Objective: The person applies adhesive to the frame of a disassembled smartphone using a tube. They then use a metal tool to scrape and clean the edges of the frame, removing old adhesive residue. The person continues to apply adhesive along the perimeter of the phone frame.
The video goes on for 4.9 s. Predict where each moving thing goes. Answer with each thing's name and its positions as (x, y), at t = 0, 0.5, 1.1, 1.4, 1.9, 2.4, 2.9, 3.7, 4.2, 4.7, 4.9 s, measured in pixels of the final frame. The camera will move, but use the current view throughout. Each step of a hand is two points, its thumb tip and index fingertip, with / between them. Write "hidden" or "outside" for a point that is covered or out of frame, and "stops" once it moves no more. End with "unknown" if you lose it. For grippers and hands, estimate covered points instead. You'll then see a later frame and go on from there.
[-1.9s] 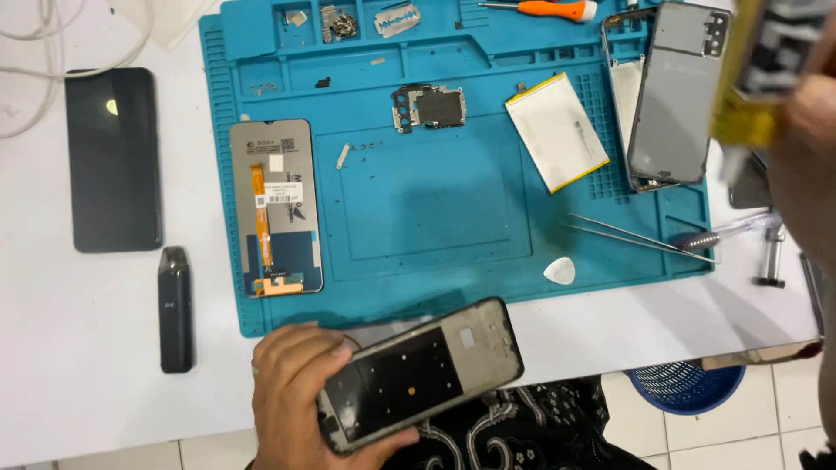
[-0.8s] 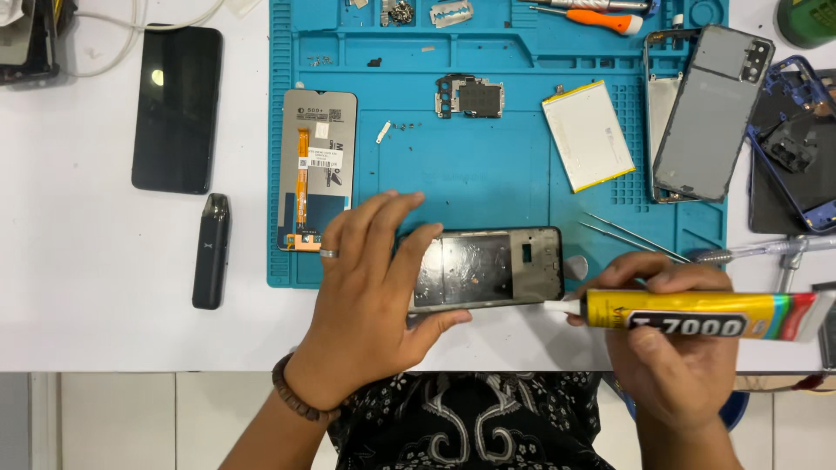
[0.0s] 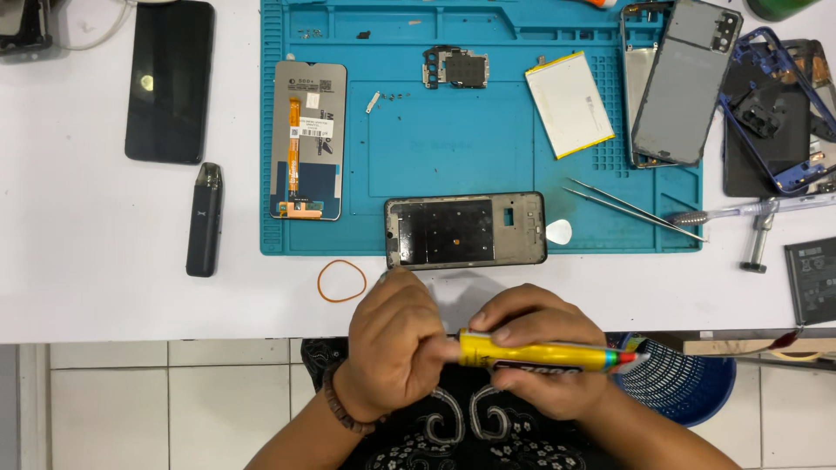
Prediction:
phone mid-frame: (465, 231) (465, 231) (465, 231) (465, 231) (465, 231) (465, 231) (465, 231) (470, 225) (442, 232) (436, 235) (434, 234)
yellow T-7000 glue tube: (542, 355) (569, 348) (564, 327) (518, 314) (275, 268) (273, 258) stops
metal tweezers: (636, 211) (636, 211) (636, 211) (636, 211) (620, 204) (639, 231) (633, 252) (616, 271) (603, 305) (593, 322) (596, 315)
left hand: (452, 348)/(437, 340) (422, 388)/(443, 349) (496, 364)/(477, 288) (488, 346)/(483, 300) (271, 303)/(242, 291) (260, 299)/(233, 269) (473, 268)/(460, 212) (493, 264)/(517, 234) (491, 248)/(485, 253) (484, 243)/(482, 251) (478, 239)/(481, 253)
right hand: (498, 379)/(496, 339) (528, 376)/(526, 339) (545, 353)/(534, 301) (536, 365)/(498, 265) (639, 196)/(640, 204) (660, 230)/(637, 231) (614, 242)/(616, 229) (595, 250)/(592, 242) (580, 278)/(575, 272) (572, 293)/(569, 285) (575, 284)/(566, 278)

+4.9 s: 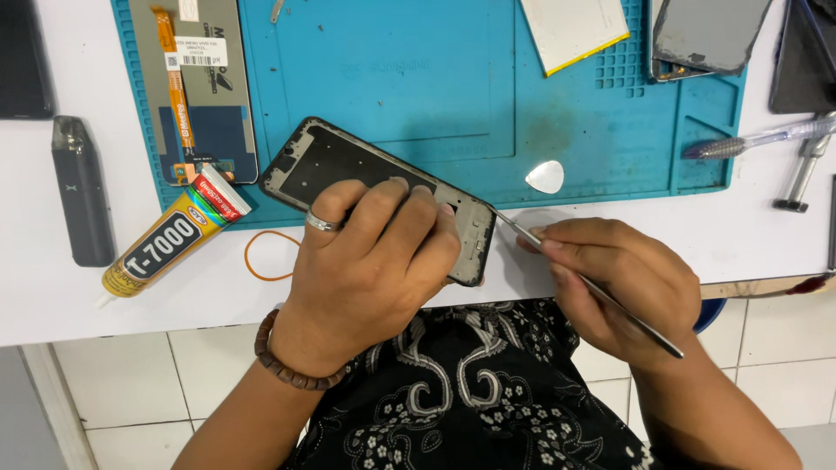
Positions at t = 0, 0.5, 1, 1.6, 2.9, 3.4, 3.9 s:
metal tweezers: (589, 285) (593, 292) (581, 292) (595, 294) (532, 237) (481, 223) (471, 216)
left hand: (432, 209)/(438, 228) (441, 226)/(440, 228) (446, 234)/(444, 225) (440, 245)/(441, 226) (421, 255)/(429, 238) (422, 248)/(427, 243) (418, 248)/(424, 244)
right hand: (562, 263)/(551, 252) (559, 265)/(556, 257) (549, 271)/(545, 259) (553, 270)/(544, 260) (550, 250)/(546, 231) (516, 233)/(512, 239) (504, 228)/(508, 242)

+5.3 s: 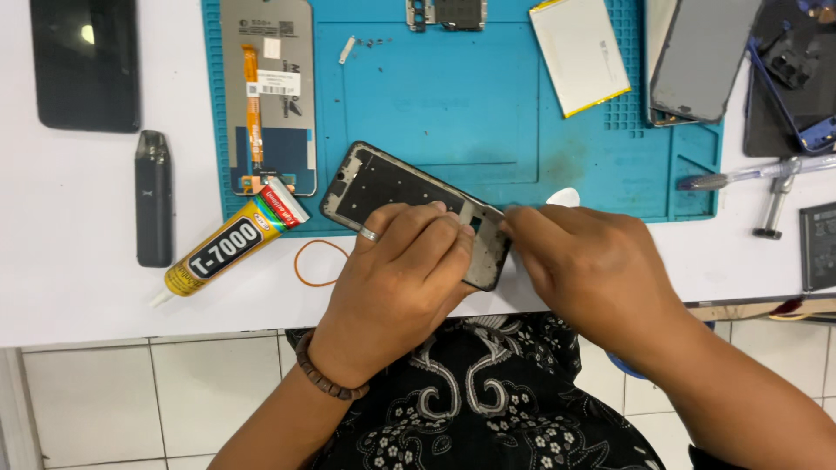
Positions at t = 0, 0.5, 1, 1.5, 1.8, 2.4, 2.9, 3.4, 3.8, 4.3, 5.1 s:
phone mid-frame: (417, 215) (416, 213) (415, 214) (415, 215) (410, 214) (407, 216) (403, 217) (405, 219) (447, 263) (464, 290) (435, 345)
metal tweezers: (496, 213) (481, 203) (487, 206) (507, 215) (476, 202) (441, 185) (413, 170) (417, 153) (633, 203) (595, 269) (573, 218)
left hand: (467, 248)/(465, 241) (483, 261)/(467, 237) (466, 239)/(461, 244) (457, 236)/(456, 247) (457, 241)/(454, 245) (443, 247)/(447, 258) (437, 247)/(430, 275) (449, 253)/(432, 270) (493, 320)/(507, 292) (518, 371)/(544, 328) (508, 374)/(392, 334)
right hand: (522, 223)/(546, 256) (529, 223)/(528, 249) (509, 217)/(524, 246) (537, 230)/(547, 257) (524, 214)/(530, 247) (475, 196)/(510, 225) (435, 180)/(471, 192) (438, 164)/(449, 150) (627, 225)/(601, 217) (571, 306)/(552, 305) (557, 267)/(503, 223)

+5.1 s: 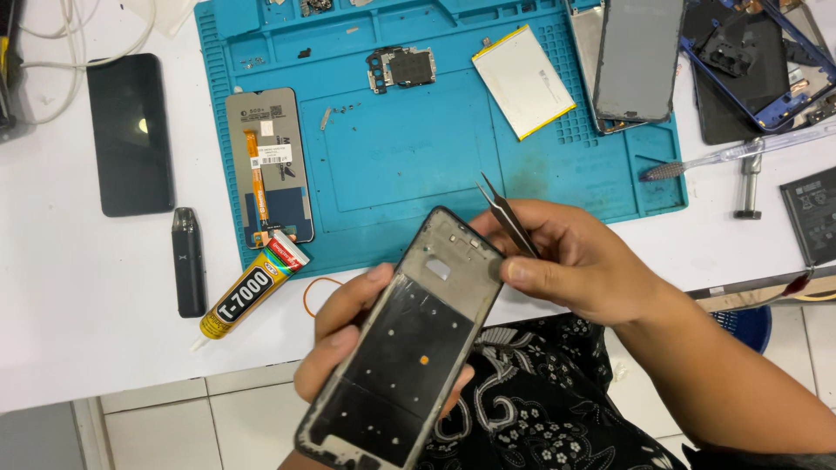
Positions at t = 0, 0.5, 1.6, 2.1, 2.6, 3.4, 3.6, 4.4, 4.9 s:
phone mid-frame: (401, 349) (473, 334) (413, 253) stops
metal tweezers: (515, 227) (496, 206) (481, 241) (549, 232) (548, 258) (527, 253) (515, 252) (485, 245) (456, 235)
left hand: (466, 367)/(351, 338) (384, 343)/(416, 257) (443, 296)/(430, 264) (442, 270)/(457, 255) (474, 297)/(454, 256) stops
right hand: (502, 271)/(462, 240) (480, 242)/(442, 223) (448, 310)/(467, 224) (573, 243)/(559, 230) (570, 268)/(565, 260) (555, 269)/(552, 268) (539, 263)/(538, 264) (500, 255)/(539, 267) (492, 245)/(508, 257)

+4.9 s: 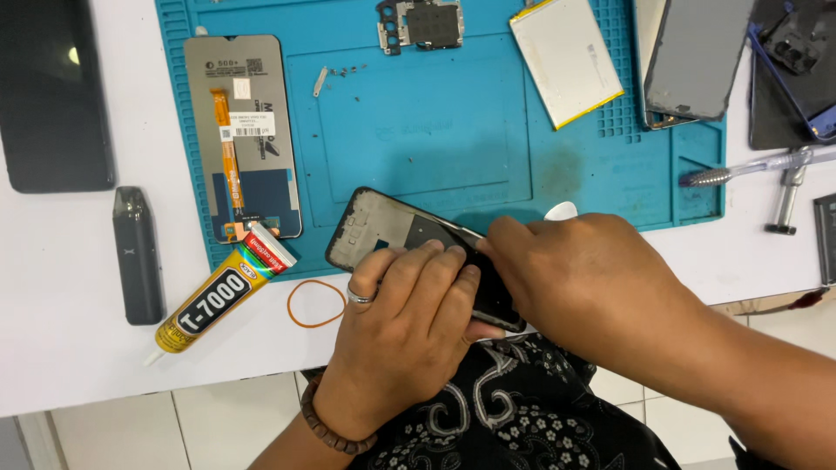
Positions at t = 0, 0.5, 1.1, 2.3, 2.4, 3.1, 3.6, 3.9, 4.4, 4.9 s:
phone mid-frame: (430, 260) (422, 261) (415, 266) (441, 273) (441, 275) (447, 346) (403, 320) (443, 364) (482, 384) (491, 390)
metal tweezers: (468, 236) (439, 221) (430, 206) (524, 180) (551, 181) stops
left hand: (502, 333)/(470, 269) (489, 329)/(461, 286) (483, 337)/(452, 290) (499, 332)/(480, 299) (502, 338)/(483, 303) (504, 461)/(498, 373) (403, 348)/(372, 251) (444, 396)/(438, 303) (480, 434)/(488, 325) (497, 459)/(483, 329)
right hand: (512, 253)/(531, 270) (473, 258)/(494, 255) (434, 215)/(481, 227) (534, 189)/(550, 176) (586, 217)/(577, 211) (558, 384)/(523, 320) (487, 394)/(485, 320) (563, 320)/(544, 274) (552, 308)/(549, 309) (570, 293)/(559, 313)

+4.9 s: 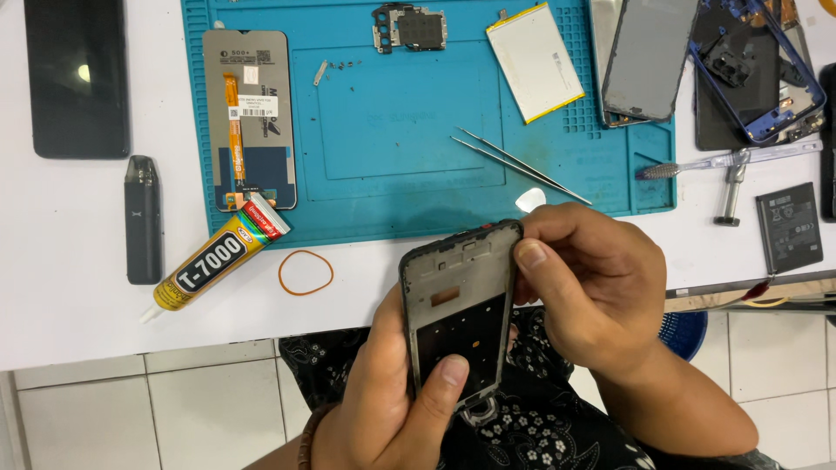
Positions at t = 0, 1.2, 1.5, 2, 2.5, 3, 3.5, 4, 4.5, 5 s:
phone mid-frame: (458, 320) (404, 264) (408, 266) (391, 272) (365, 271) (347, 236) (345, 244) (329, 226) (324, 220) (322, 214)
left hand: (459, 364)/(452, 265) (485, 289)/(424, 176) (473, 264)/(441, 176) (465, 274)/(408, 169) (449, 260)/(402, 201) (426, 225)/(370, 168) (386, 254)/(328, 190) (350, 273)/(318, 190) (297, 239)/(269, 195) (317, 219)/(286, 189)
right hand: (528, 240)/(520, 261) (537, 277)/(525, 265) outside unknown

